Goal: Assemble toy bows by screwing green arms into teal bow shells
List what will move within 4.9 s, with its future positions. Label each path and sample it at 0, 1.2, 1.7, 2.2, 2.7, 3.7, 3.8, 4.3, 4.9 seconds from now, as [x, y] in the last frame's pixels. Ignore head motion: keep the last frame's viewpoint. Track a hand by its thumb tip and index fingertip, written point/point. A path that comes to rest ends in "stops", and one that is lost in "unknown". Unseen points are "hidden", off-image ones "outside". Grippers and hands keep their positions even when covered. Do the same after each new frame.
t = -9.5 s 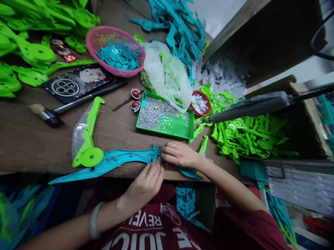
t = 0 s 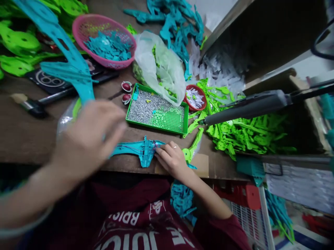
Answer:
left hand: [134, 143]/[138, 136] [154, 162]/[156, 152] [155, 156]/[155, 150] [157, 151]/[157, 154] [155, 161]/[157, 152] [152, 161]/[160, 152] [153, 160]/[159, 152] [157, 155]/[160, 148] [158, 156]/[160, 148]
right hand: [158, 156]/[154, 152] [164, 146]/[163, 148] [164, 144]/[163, 147] [164, 144]/[162, 146] [166, 151]/[161, 147] [164, 150]/[158, 149] [165, 149]/[159, 149] [168, 151]/[165, 151] [171, 153]/[169, 155]

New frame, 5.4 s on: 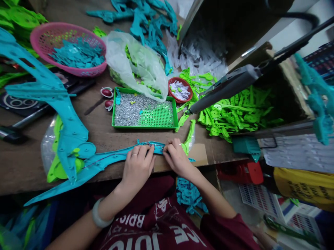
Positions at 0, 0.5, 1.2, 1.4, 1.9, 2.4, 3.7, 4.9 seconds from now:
teal bow cover shell: [53, 92] [53, 92] [49, 90] [29, 86] hidden outside [131, 161] [142, 152]
gray electric screwdriver: [225, 89] [225, 89] [225, 89] [225, 89] [225, 89] [225, 89] [225, 89] [188, 67]
left hand: [153, 156]/[154, 147] [151, 157]/[155, 147] [149, 165]/[152, 154] [149, 170]/[153, 159] outside/[71, 199] unknown
right hand: [165, 151]/[163, 153] [166, 158]/[162, 154] [40, 107]/[51, 87] outside/[18, 82] unknown

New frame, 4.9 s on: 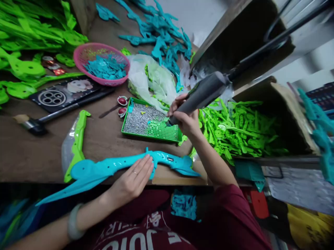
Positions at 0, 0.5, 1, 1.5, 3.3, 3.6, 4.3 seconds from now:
gray electric screwdriver: [199, 96] [190, 108] [204, 119] [177, 152] hidden [210, 103] [184, 106]
left hand: [144, 175]/[154, 166] [147, 175]/[156, 165] [146, 178]/[155, 170] [147, 178]/[154, 174] [145, 181]/[152, 171] [132, 111]/[138, 114] [141, 97]/[135, 98]
right hand: [174, 116]/[179, 103] [167, 111]/[172, 106] [174, 125]/[176, 113] [143, 159]/[146, 150] unknown

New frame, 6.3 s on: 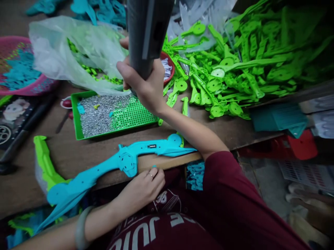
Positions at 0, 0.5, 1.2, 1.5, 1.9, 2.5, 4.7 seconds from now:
teal bow shell with green arms: [110, 167] [110, 167] [110, 167] [110, 167] [110, 167] [110, 167] [103, 177]
teal bow cover shell: [123, 159] [123, 159] [123, 159] [123, 159] [123, 159] [123, 159] [91, 183]
gray electric screwdriver: [158, 26] [165, 18] [145, 25] [140, 32] [139, 33] [143, 32] [24, 171]
small teal cover cap: [154, 167] [148, 145] [154, 145] [154, 145] [153, 144] [151, 146] hidden
left hand: [155, 181]/[162, 176] [149, 145]/[146, 146] [151, 145]/[149, 148] [152, 145]/[150, 149] [152, 144]/[149, 150] [149, 160]/[152, 146] [52, 219]/[74, 204]

